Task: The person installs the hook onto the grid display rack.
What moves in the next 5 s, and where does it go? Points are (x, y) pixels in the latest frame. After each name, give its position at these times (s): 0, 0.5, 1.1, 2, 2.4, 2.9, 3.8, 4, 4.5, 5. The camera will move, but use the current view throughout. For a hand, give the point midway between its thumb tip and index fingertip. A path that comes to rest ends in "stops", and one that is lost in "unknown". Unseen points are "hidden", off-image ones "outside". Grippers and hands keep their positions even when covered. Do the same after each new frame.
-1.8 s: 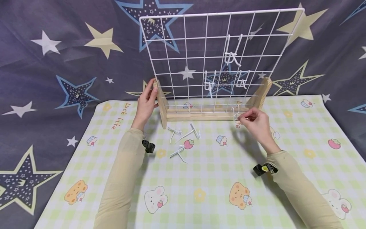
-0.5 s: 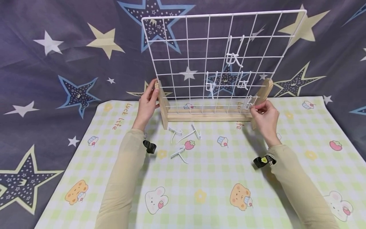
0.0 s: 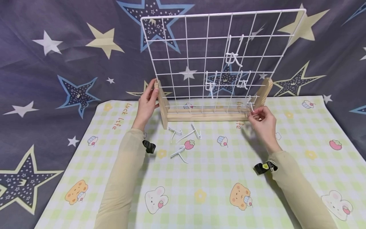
left hand: (152, 84) (152, 86) (153, 109) (178, 120) (187, 122) (194, 123) (187, 130) (186, 130) (183, 124) (184, 122)
right hand: (245, 114) (263, 94) (267, 74) (260, 78) stops

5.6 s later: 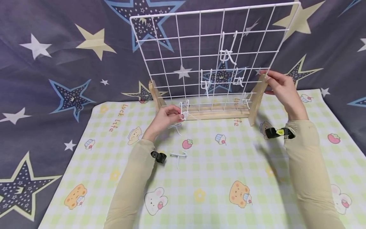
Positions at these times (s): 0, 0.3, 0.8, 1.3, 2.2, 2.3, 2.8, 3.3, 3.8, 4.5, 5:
long white wire hook: (185, 112) (185, 112) (185, 111) (181, 105) (179, 85) (179, 81) (184, 64) (190, 55) (190, 49) (190, 54) (188, 53)
left hand: (177, 116) (177, 116) (177, 114) (174, 109) (171, 88) (171, 84) (175, 68) (181, 58) (180, 51) (180, 58) (177, 66)

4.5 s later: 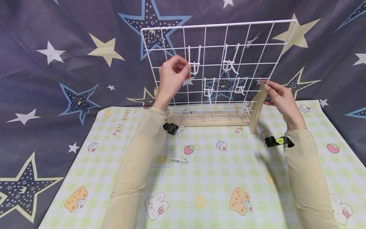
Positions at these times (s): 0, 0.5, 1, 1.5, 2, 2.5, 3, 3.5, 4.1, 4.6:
left hand: (186, 66) (182, 74) (179, 92) (180, 106) (180, 114) (174, 121) (173, 125) (171, 128) (172, 134) (174, 135)

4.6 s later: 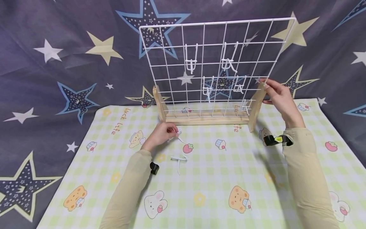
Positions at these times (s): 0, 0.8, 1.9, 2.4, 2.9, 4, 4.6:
small white wire hook: (177, 135) (177, 138) (179, 129) (178, 124) (178, 118) (176, 107) (177, 97)
left hand: (173, 134) (172, 132) (172, 124) (172, 121) (171, 115) (168, 104) (169, 94)

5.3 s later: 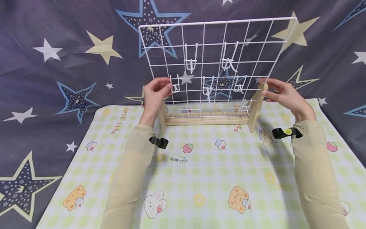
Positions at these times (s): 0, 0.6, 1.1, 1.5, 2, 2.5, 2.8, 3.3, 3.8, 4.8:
left hand: (167, 83) (167, 85) (169, 86) (172, 86) (170, 89) (167, 101) (168, 107) (173, 121) (173, 135) (174, 152)

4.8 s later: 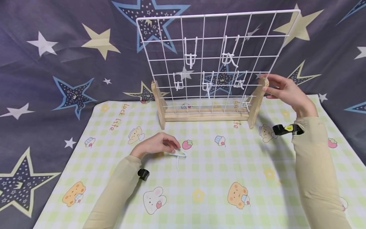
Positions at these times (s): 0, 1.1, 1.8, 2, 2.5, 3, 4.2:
small white wire hook: (178, 156) (178, 149) (176, 140) (175, 136) (171, 133) (174, 127) (169, 113)
left hand: (173, 149) (170, 145) (170, 136) (168, 133) (168, 131) (167, 125) (161, 112)

